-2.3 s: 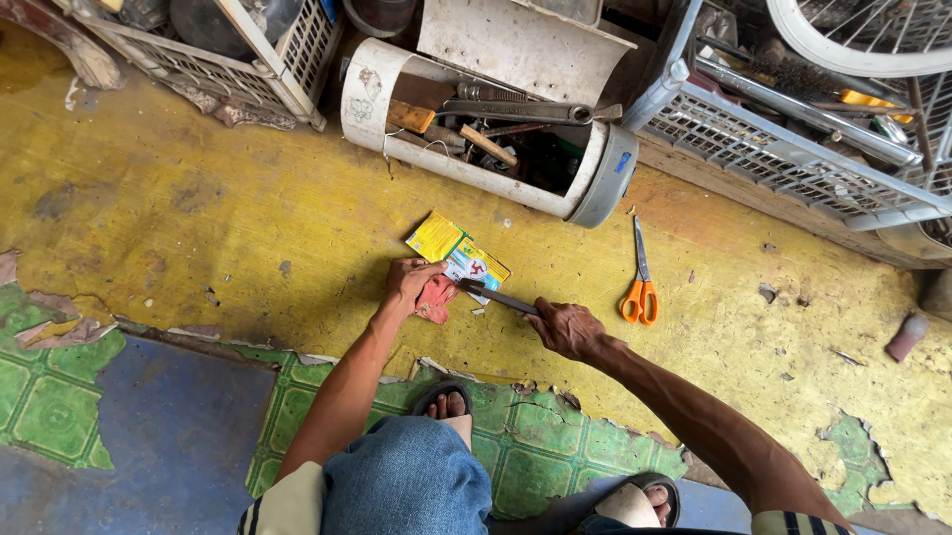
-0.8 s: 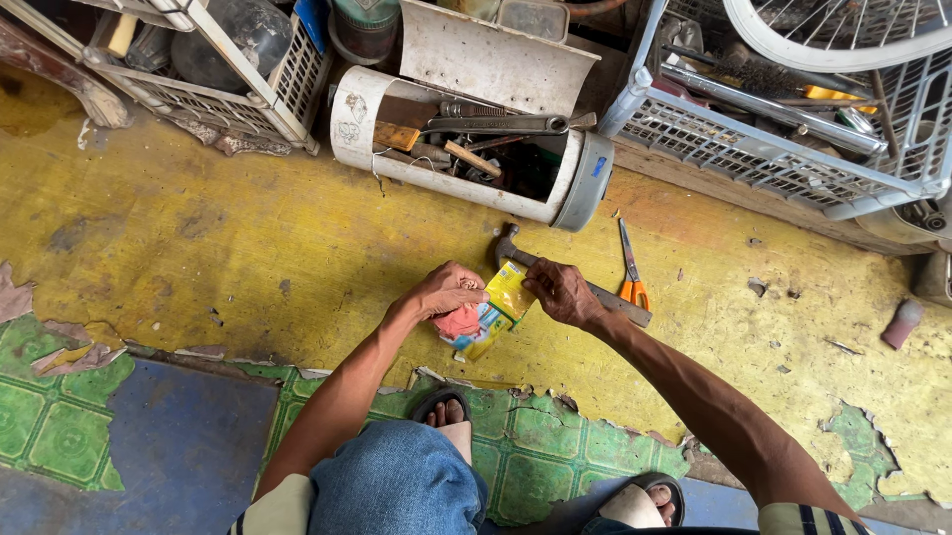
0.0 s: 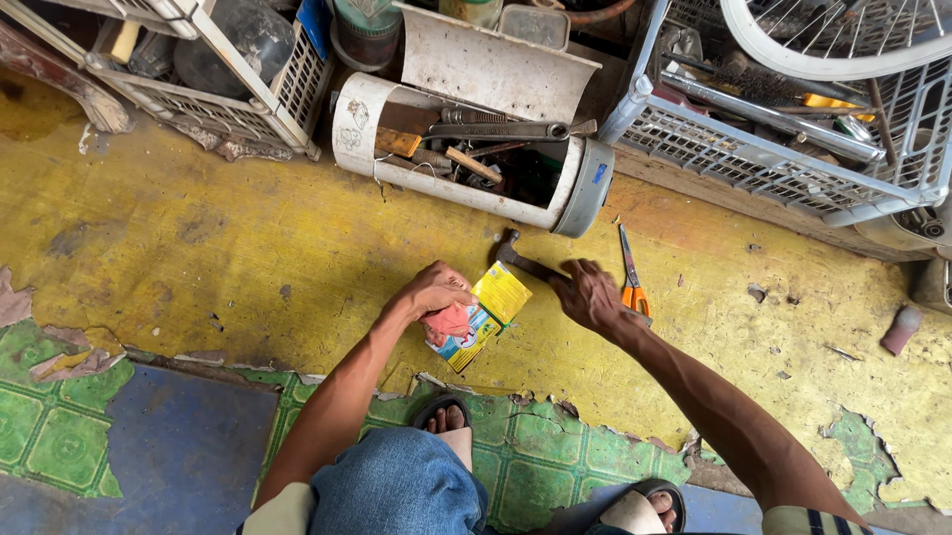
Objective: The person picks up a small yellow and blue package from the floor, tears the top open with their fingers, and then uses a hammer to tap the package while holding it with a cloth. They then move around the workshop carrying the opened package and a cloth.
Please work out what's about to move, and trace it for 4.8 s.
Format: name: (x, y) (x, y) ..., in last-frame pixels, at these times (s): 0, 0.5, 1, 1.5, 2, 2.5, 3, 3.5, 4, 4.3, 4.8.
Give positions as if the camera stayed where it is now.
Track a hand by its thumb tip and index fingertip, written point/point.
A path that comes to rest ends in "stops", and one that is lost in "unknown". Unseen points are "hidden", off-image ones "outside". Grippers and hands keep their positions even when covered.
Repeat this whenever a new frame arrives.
yellow and blue package: (480, 314) (483, 303) (503, 244) (492, 224) (466, 227) (470, 192) (455, 188) (445, 112) outside hidden hidden
red cloth: (446, 321) (434, 308) (464, 271) (460, 258) (447, 261) (451, 234) (435, 230) (408, 174) outside hidden hidden
claw hammer: (559, 278) (581, 262) (784, 117) (757, 116) (757, 116) (757, 116) (757, 116) (757, 116) (757, 116) hidden hidden
orange-handled scissors: (632, 279) (632, 279) (632, 279) (632, 279) (632, 285) (609, 201) (480, 156) hidden hidden hidden hidden
left hand: (489, 302)/(485, 299) (482, 285)/(473, 291) (490, 228)/(483, 239) (476, 209)/(478, 211) (452, 211)/(447, 218) (451, 180)/(453, 183) (443, 158)/(445, 167) (415, 65)/(421, 87) outside unknown
right hand: (543, 281)/(553, 264) (582, 276)/(587, 258) (779, 118)/(798, 98) (705, 145)/(715, 163) (603, 287)/(636, 284) (601, 230)/(611, 223) (474, 132)/(470, 97) (433, 116)/(425, 103) outside/(190, 1) unknown

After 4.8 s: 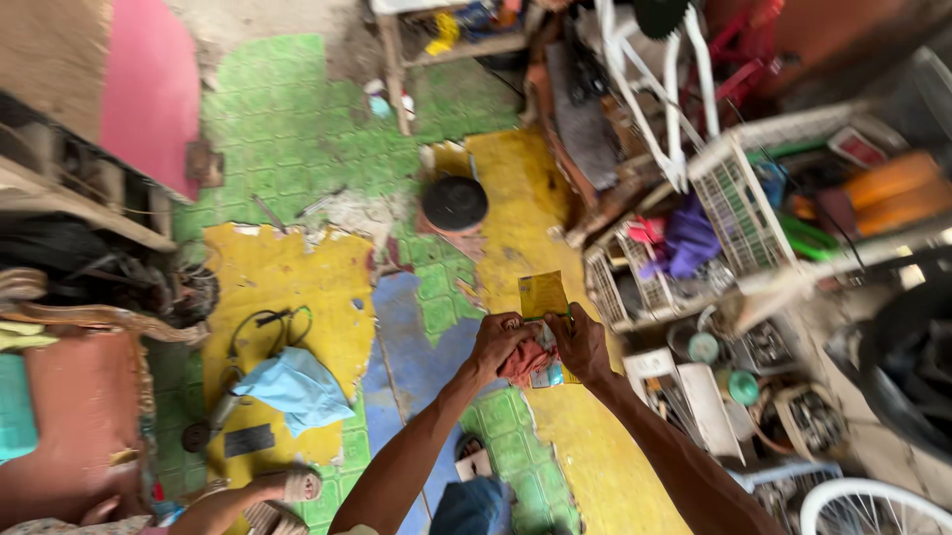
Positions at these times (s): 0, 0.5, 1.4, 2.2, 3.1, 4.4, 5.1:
yellow and blue package: (547, 324) (474, 206) (345, 37) outside (311, 36) (370, 144) (380, 148)
red cloth: (524, 360) (448, 244) (326, 63) outside (307, 64) (365, 166) (373, 169)
left hand: (546, 319)/(528, 333) (466, 199)/(460, 210) (336, 18)/(338, 30) outside (303, 34)/(303, 47) (367, 146)/(363, 155) (374, 151)/(373, 157)
right hand: (548, 310)/(565, 317) (488, 175)/(493, 200) (369, 48)/(375, 64) outside (393, 85)/(400, 102) (449, 203)/(460, 196) (467, 195)/(474, 200)

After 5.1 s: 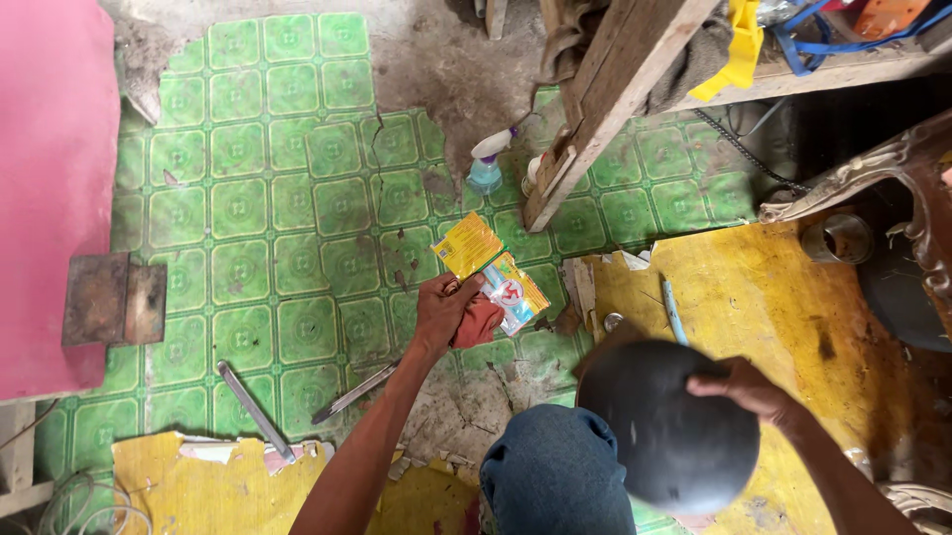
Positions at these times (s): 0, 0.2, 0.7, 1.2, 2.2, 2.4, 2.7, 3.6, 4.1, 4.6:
yellow and blue package: (492, 272) (490, 271) (461, 264) (451, 265) (406, 261) (406, 258) (408, 258) (168, 317) (134, 465) outside
red cloth: (476, 321) (476, 320) (454, 314) (445, 311) (406, 307) (407, 305) (406, 303) (205, 382) (180, 508) outside
round black and orange pan: (669, 425) (669, 317) (656, 158) (637, 167) (637, 167) (637, 167) (637, 167) hidden hidden hidden
blue spray bottle with white nozzle: (486, 165) (486, 165) (486, 165) (486, 165) (538, 122) (541, 129) (527, 137) hidden hidden hidden
left hand: (478, 278)/(474, 292) (479, 277)/(469, 296) (450, 272)/(453, 276) (439, 272)/(443, 273) (392, 267)/(399, 272) (392, 267)/(399, 272) (392, 266)/(399, 268) (165, 343)/(164, 334) (130, 492)/(139, 507) outside
right hand: (687, 384)/(684, 379) (717, 298)/(707, 299) (681, 148)/(659, 144) (601, 207)/(598, 206) (519, 84)/(556, 103) (518, 91)/(535, 111) (456, 155)/(451, 162) (223, 302)/(232, 299) (169, 424)/(178, 418) (225, 495)/(230, 490)

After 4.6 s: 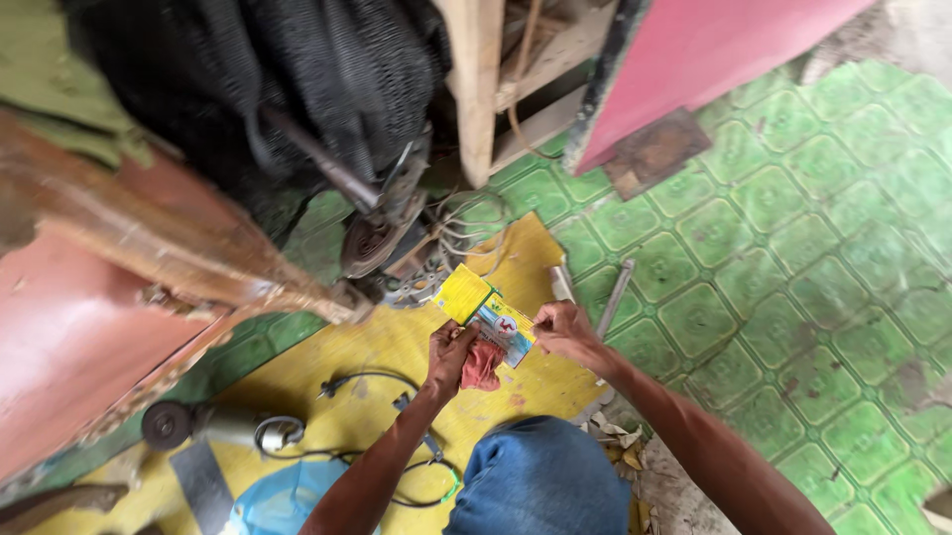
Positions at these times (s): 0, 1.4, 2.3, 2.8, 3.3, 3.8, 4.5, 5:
yellow and blue package: (485, 314) (564, 250) (428, 323) (386, 293) (401, 285) stops
red cloth: (480, 364) (459, 358) (430, 389) (388, 334) (400, 323) (399, 382) (399, 461) (528, 362)
flat metal bar: (614, 300) (614, 300) (614, 300) (614, 300) (608, 316) (631, 326) (662, 368) (661, 399)
left hand: (480, 322)/(473, 332) (461, 315)/(460, 327) (428, 355)/(429, 357) (379, 291)/(379, 293) (386, 281)/(384, 288) (398, 337)/(393, 353) (432, 422)/(407, 431) (538, 340)/(536, 337)
right hand: (533, 325)/(536, 326) (579, 262)/(579, 262) (481, 331)/(489, 317) (599, 301)/(595, 296) (592, 311)/(613, 319) (627, 332)/(635, 335) (675, 384)/(674, 376) (653, 413)/(678, 405)

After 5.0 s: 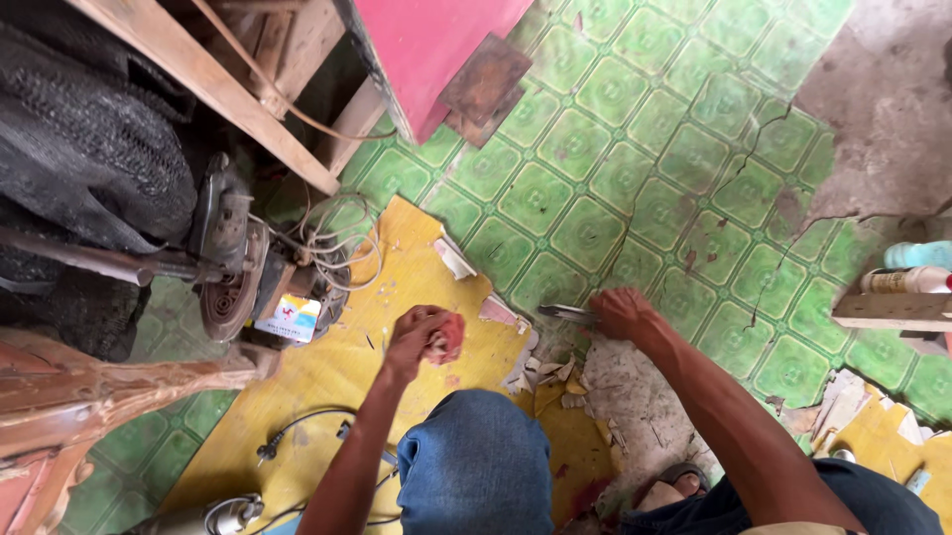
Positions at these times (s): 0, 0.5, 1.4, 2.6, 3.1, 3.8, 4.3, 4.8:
red cloth: (445, 336) (488, 315) (649, 216) outside (893, 168) (837, 222) (763, 279) (752, 305)
flat metal bar: (583, 315) (587, 317) outside hidden hidden hidden hidden hidden
flat metal bar with dark tip: (598, 321) (583, 310) (673, 159) hidden hidden hidden hidden hidden
round metal can top: hidden hidden hidden (882, 459) (882, 459) (882, 459) (855, 459) (900, 386)
left hand: (445, 311)/(444, 309) (493, 295)/(491, 291) (686, 149)/(684, 176) outside (930, 84)/(917, 122) (857, 184)/(856, 190) (775, 244)/(774, 247) (781, 279)/(771, 280)
right hand: (581, 330)/(602, 313) (577, 324)/(595, 308) (683, 200)/(688, 174) unknown

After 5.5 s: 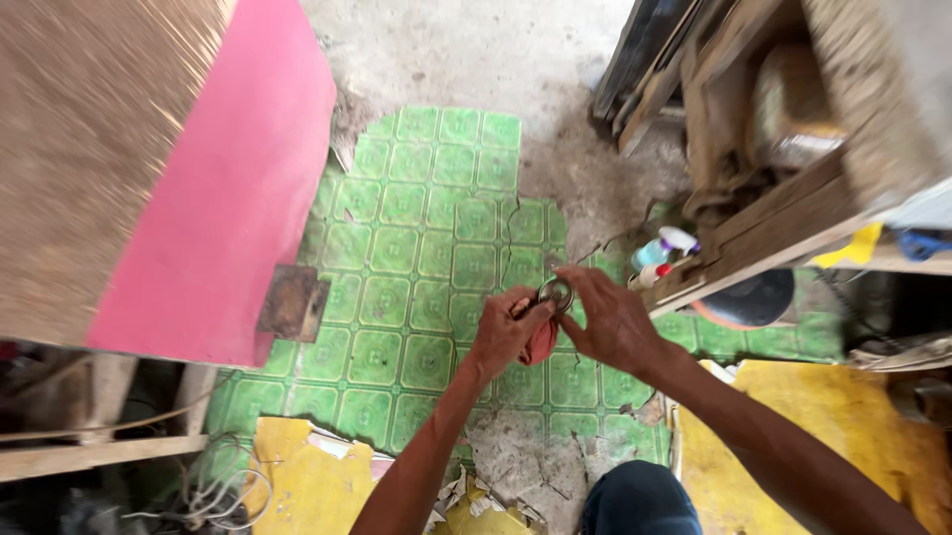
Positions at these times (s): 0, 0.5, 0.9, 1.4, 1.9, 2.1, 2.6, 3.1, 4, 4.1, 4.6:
red cloth: (538, 339) (633, 269) hidden hidden hidden hidden hidden hidden hidden hidden hidden
round metal can top: (556, 294) (664, 154) hidden hidden hidden hidden hidden hidden hidden hidden hidden
left hand: (550, 305)/(547, 303) (640, 186)/(642, 195) unknown
right hand: (555, 315)/(559, 270) (764, 215)/(767, 162) unknown

